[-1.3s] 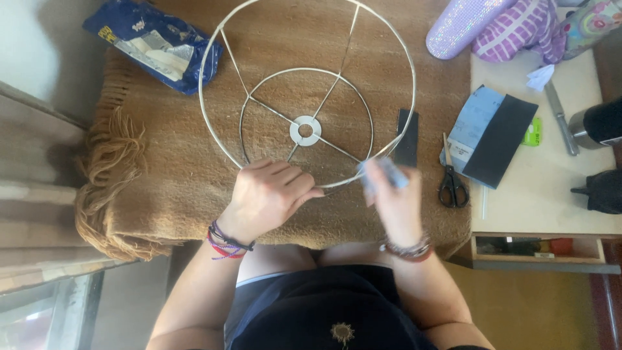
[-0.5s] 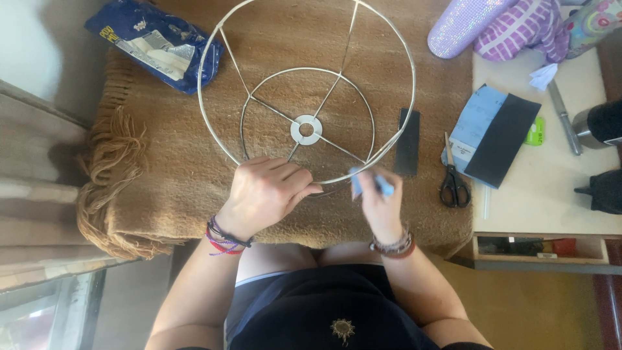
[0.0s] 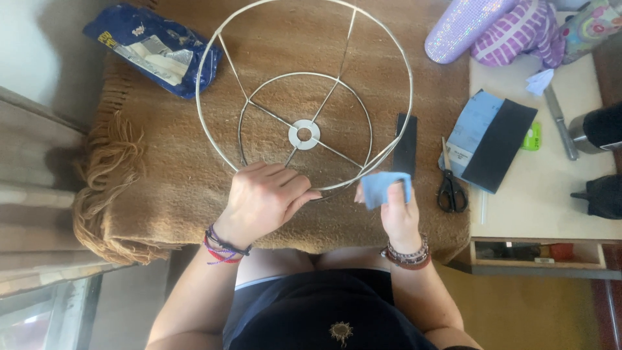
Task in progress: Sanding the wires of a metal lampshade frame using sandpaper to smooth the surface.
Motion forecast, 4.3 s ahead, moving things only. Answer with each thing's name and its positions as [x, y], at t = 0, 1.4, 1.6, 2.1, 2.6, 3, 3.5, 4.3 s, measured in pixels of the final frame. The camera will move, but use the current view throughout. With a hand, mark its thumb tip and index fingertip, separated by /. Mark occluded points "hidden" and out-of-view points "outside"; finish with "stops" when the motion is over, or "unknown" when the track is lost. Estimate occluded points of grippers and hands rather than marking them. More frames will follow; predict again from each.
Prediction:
white wire lampshade frame: [304, 122] [298, 133] [298, 133] [304, 127] [301, 125] [303, 124] [301, 125] [296, 127]
small folded blue-backed sandpaper piece: [385, 188] [373, 220] [403, 214] [354, 195] [363, 197] [386, 175] [396, 173] [327, 198]
left hand: [322, 195]/[303, 193] [352, 233]/[344, 228] [336, 229]/[321, 201] [305, 197]/[292, 191] stops
right hand: [398, 182]/[363, 196] [373, 222]/[360, 212] [397, 211]/[389, 207] [355, 201]/[341, 196] [364, 198]/[352, 196] [402, 177]/[382, 170] [412, 170]/[387, 169] [332, 202]/[313, 201]

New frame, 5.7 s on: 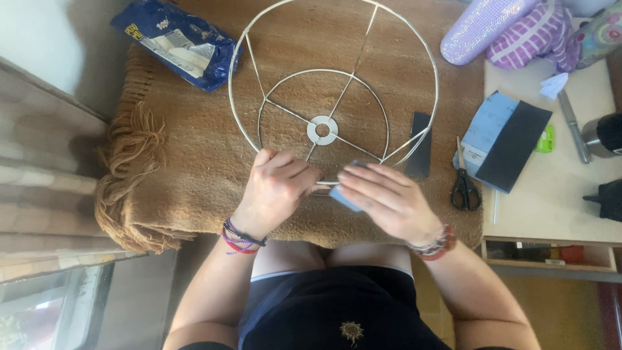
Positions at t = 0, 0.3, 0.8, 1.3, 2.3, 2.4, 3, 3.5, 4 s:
white wire lampshade frame: [323, 118] [321, 117] [319, 118] [318, 117] [299, 116] [299, 116] [300, 116] [303, 114] [305, 115]
small folded blue-backed sandpaper piece: [348, 190] [341, 190] [387, 180] [330, 193] [372, 162] [341, 184] [352, 184] [365, 173] [366, 171]
left hand: [327, 186]/[311, 182] [326, 184]/[308, 183] [328, 185]/[315, 182] [327, 180]/[311, 180] [313, 180]/[304, 174] [311, 177]/[302, 179] [318, 187]/[304, 182] stops
right hand: [357, 195]/[339, 190] [351, 194]/[332, 191] [395, 184]/[379, 180] [340, 193]/[321, 188] [379, 169]/[367, 160] [343, 191]/[328, 186] [362, 189]/[344, 185] [374, 185]/[358, 172] [377, 181]/[362, 167]

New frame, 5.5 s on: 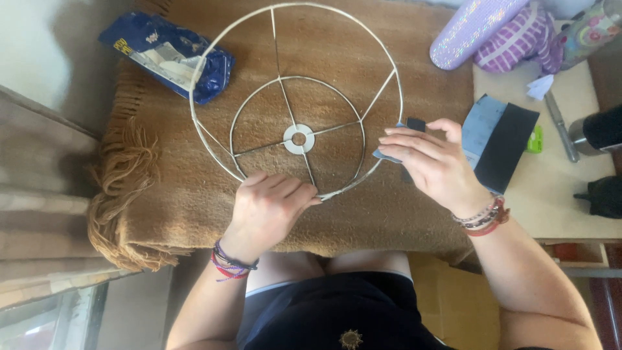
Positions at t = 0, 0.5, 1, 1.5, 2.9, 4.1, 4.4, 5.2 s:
white wire lampshade frame: [298, 126] [298, 124] [301, 125] [306, 125] [301, 123] [294, 135] [307, 135] [319, 131]
small folded blue-backed sandpaper piece: [391, 149] [396, 149] [385, 166] [377, 164] [402, 158] [418, 197] [406, 190] [392, 189]
left hand: [322, 198]/[309, 197] [322, 197]/[307, 196] [322, 197]/[311, 195] [321, 198]/[308, 197] [329, 208]/[322, 178] [299, 204]/[294, 181] [340, 198]/[332, 188] [346, 203]/[336, 197]
right hand: [399, 149]/[379, 149] [407, 151]/[387, 152] [394, 168]/[376, 164] [390, 177]/[372, 161] [404, 165]/[408, 140] [406, 193]/[401, 187] [403, 186]/[398, 178] [401, 191]/[386, 185]

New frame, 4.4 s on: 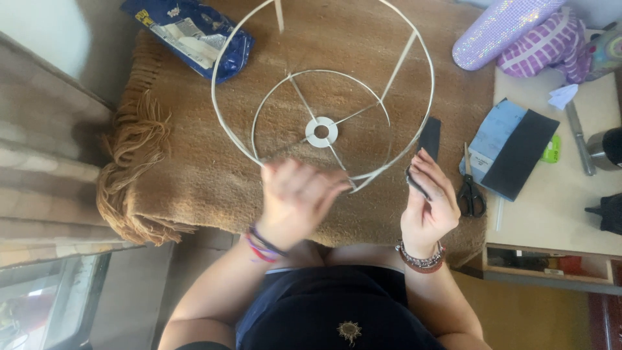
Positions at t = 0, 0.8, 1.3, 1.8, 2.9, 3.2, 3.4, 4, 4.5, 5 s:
white wire lampshade frame: [322, 120] [334, 116] [337, 115] [339, 116] [342, 113] [343, 112] [345, 113] [344, 113] [333, 109] [325, 104]
small folded blue-backed sandpaper piece: [417, 183] [402, 181] [415, 166] [399, 185] [408, 167] [419, 156] [416, 160] [385, 185] [460, 154] [376, 164]
left hand: [350, 186]/[342, 175] [355, 191]/[344, 185] [356, 190]/[344, 187] [356, 191]/[343, 186] [361, 187]/[350, 183] [362, 186]/[350, 181] [363, 185]/[352, 181] [360, 185]/[349, 181] [394, 186]/[396, 140] [331, 182]/[323, 175]
right hand: [414, 179]/[410, 170] [411, 185]/[396, 177] [419, 184]/[401, 169] [418, 189]/[394, 179] [418, 177]/[408, 158] [424, 156]/[416, 140] [422, 166]/[408, 157] [388, 190]/[377, 177] [456, 152]/[454, 140] [390, 179]/[378, 156]

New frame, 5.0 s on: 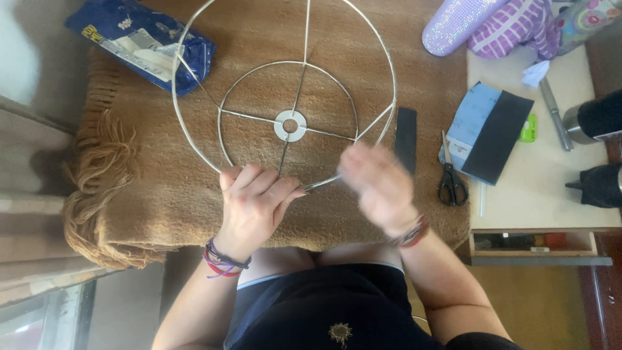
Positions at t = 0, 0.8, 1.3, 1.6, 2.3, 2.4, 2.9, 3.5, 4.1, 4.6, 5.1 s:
small folded blue-backed sandpaper piece: [348, 170] [365, 148] [367, 173] [372, 165] [362, 175] [380, 141] [339, 197] [339, 182] [327, 195] [326, 192] [338, 181]
right hand: [364, 184]/[349, 162] [386, 160]/[383, 135] [380, 169]/[357, 166] [384, 167]/[367, 161] [369, 171]/[352, 170] [386, 142]/[368, 143] [359, 192]/[344, 169] [344, 190]/[331, 168] [347, 191]/[341, 171] [355, 188]/[336, 175] [360, 190]/[345, 163]

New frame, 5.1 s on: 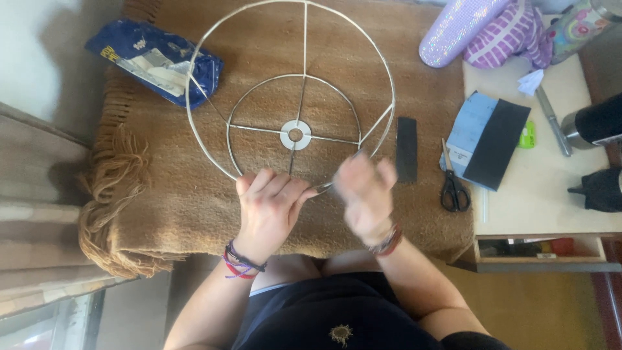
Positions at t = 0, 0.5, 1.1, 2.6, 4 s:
white wire lampshade frame: [295, 122] [296, 124] [289, 120] [288, 128] [283, 136]
small folded blue-backed sandpaper piece: [341, 185] [359, 167] [364, 172] [418, 189] [417, 199]
left hand: [318, 189]/[306, 187] [319, 190]/[307, 187] [326, 198]/[313, 197] [335, 213]/[323, 213] [353, 235]/[355, 223]
right hand: [362, 193]/[348, 167] [366, 170]/[354, 156] [376, 171]/[359, 168] [433, 194]/[419, 182] [415, 202]/[412, 185]

